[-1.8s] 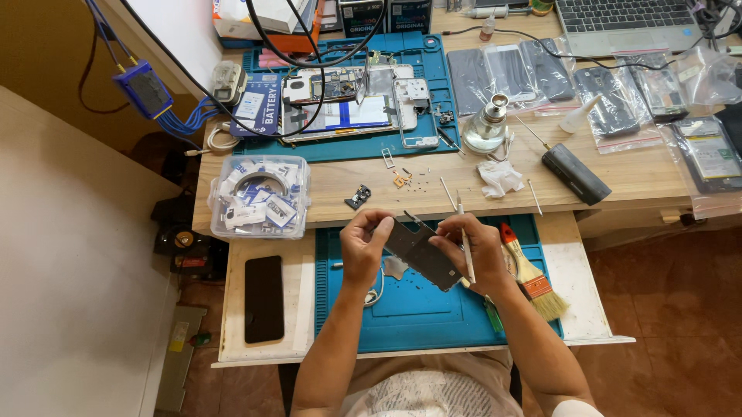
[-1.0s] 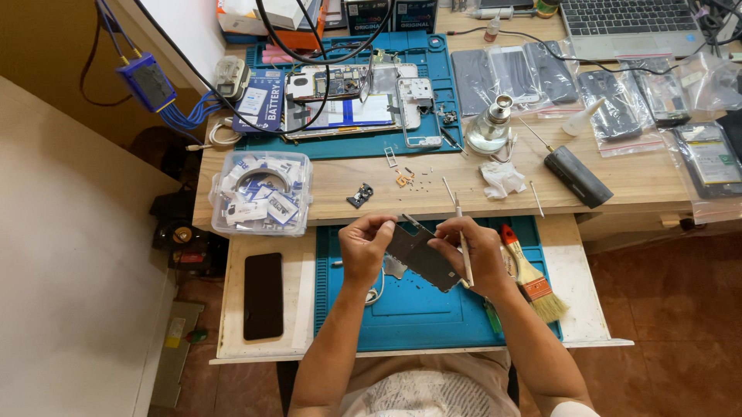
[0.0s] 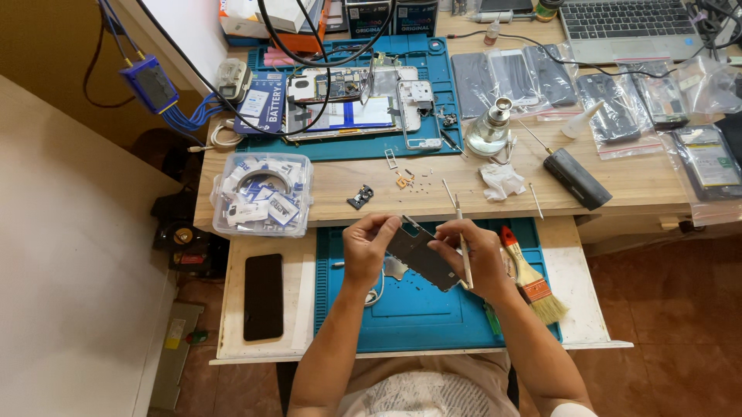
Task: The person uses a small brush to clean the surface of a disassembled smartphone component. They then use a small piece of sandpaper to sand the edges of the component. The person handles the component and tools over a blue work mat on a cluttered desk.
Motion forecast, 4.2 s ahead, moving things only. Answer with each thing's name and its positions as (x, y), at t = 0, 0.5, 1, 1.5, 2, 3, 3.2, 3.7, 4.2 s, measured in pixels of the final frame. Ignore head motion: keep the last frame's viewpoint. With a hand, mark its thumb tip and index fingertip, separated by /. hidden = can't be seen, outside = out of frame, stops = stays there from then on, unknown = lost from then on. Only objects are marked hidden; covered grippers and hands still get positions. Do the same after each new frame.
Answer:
phone back cover: (423, 255) (447, 215) (441, 215) (430, 218) (424, 221) (421, 223) (426, 217) (437, 209) (412, 233)
silver craft knife: (464, 246) (465, 251) (457, 247) (462, 238) (457, 242) (454, 242) (459, 239) (465, 236) (447, 255)
left hand: (397, 219)/(401, 217) (361, 207)/(372, 241) (416, 231)/(414, 222) (395, 221)/(389, 214) (381, 216)/(386, 216) (384, 220)/(375, 198) (371, 215)/(377, 192) (394, 216)/(399, 211) (435, 260)/(408, 193)
right hand: (437, 244)/(436, 230) (448, 233)/(442, 233) (440, 238)/(436, 236) (430, 244)/(438, 221) (426, 242)/(431, 225) (424, 248)/(429, 225) (425, 242)/(434, 217) (431, 234)/(446, 211) (412, 252)/(422, 221)

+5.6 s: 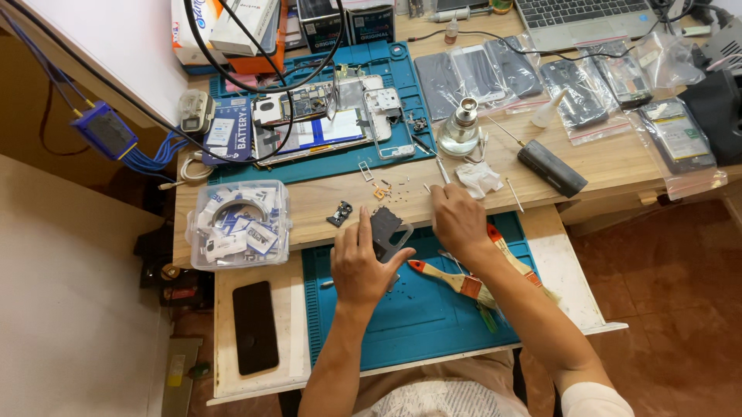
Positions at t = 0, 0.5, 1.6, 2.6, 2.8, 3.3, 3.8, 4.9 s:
silver craft knife: (444, 174) (446, 170) (453, 186) stops
thin white cotton swab: (427, 189) (430, 189) (473, 109) (394, 212) stops
left hand: (415, 249)/(365, 208) (412, 245)/(373, 210) (407, 239)/(381, 214) (400, 239)/(389, 217) stops
right hand: (438, 207)/(438, 199) (444, 202)/(441, 199) (490, 104)/(479, 107) (410, 215)/(406, 215) stops

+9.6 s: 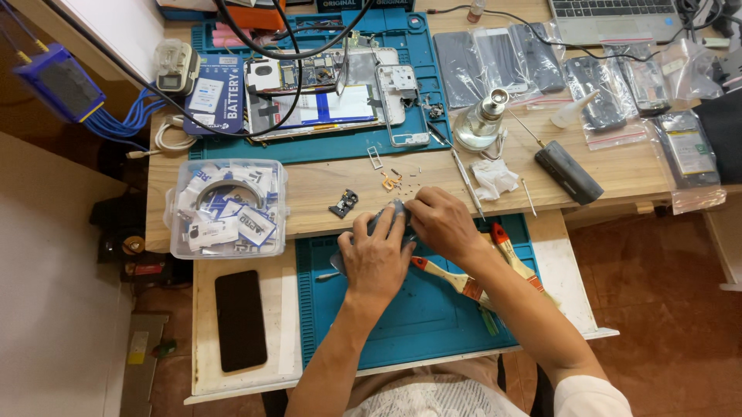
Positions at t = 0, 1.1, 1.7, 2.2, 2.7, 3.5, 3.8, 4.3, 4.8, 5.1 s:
right hand: (412, 211)/(409, 206) (417, 217)/(414, 212) (415, 216)/(412, 213) (421, 221)/(419, 219) (420, 217)/(418, 215) (422, 221)/(422, 219) (416, 218)/(414, 213) (407, 206)/(403, 202) stops

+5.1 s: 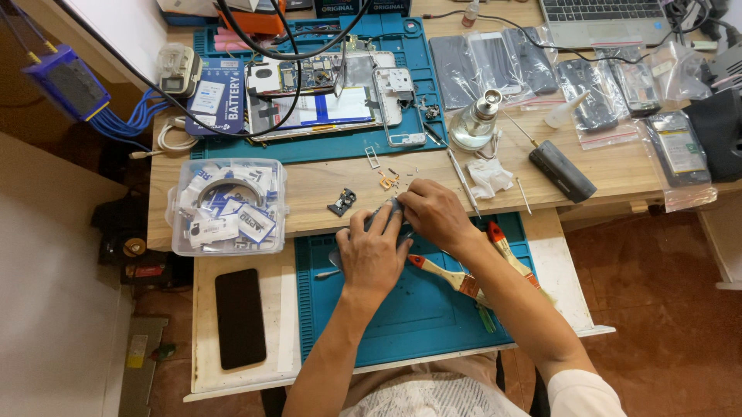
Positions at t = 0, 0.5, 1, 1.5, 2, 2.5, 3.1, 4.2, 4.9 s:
phone back cover: (373, 232) (374, 232) (374, 233) (373, 231) (374, 232) (374, 232) (374, 232) (375, 233) (393, 245)
left hand: (407, 239)/(399, 213) (407, 239)/(399, 212) (407, 238)/(399, 213) (407, 239)/(399, 213) (407, 239)/(399, 213) (407, 240)/(399, 213) (407, 240)/(399, 213) (409, 240)/(399, 214) (360, 223)/(398, 207)
right hand: (406, 203)/(400, 200) (402, 202)/(398, 198) (402, 202)/(398, 199) (403, 203)/(398, 199) (402, 204)/(397, 200) (402, 197)/(397, 196) (400, 199)/(395, 197) (400, 198)/(397, 196) (466, 188)/(459, 181)

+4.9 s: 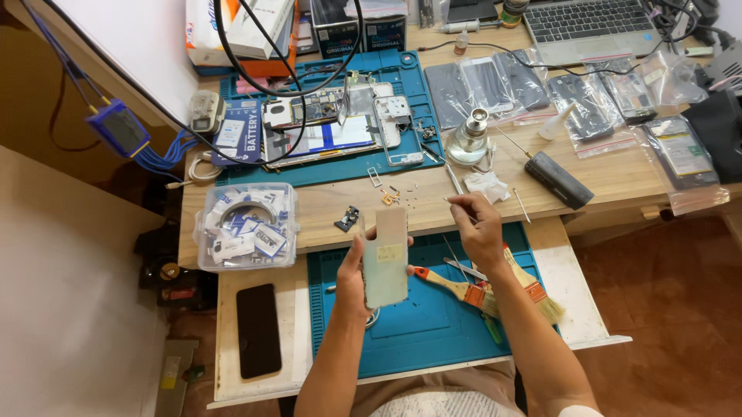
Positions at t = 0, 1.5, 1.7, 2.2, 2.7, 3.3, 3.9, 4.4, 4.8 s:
phone back cover: (386, 258) (393, 272) (394, 272) (397, 271) (401, 272) (404, 271) (403, 271) (389, 240) (382, 242)
thin white cotton swab: (450, 203) (463, 217) (462, 219) (460, 219) (460, 220) (459, 221) (459, 222) (467, 216) (456, 210)
left hand: (355, 238)/(390, 224) (366, 271)/(394, 241) (371, 271)/(399, 239) (381, 273)/(405, 244) (389, 275)/(411, 241) (389, 261)/(383, 220) (386, 260)/(383, 221) (416, 253)/(406, 225) (409, 254)/(403, 232)
right hand: (455, 205)/(448, 199) (462, 214)/(456, 209) (459, 217)/(454, 211) (458, 218)/(452, 212) (458, 219)/(453, 212) (458, 220)/(451, 214) (457, 221)/(451, 214) (466, 215)/(460, 209) (455, 212)/(451, 209)

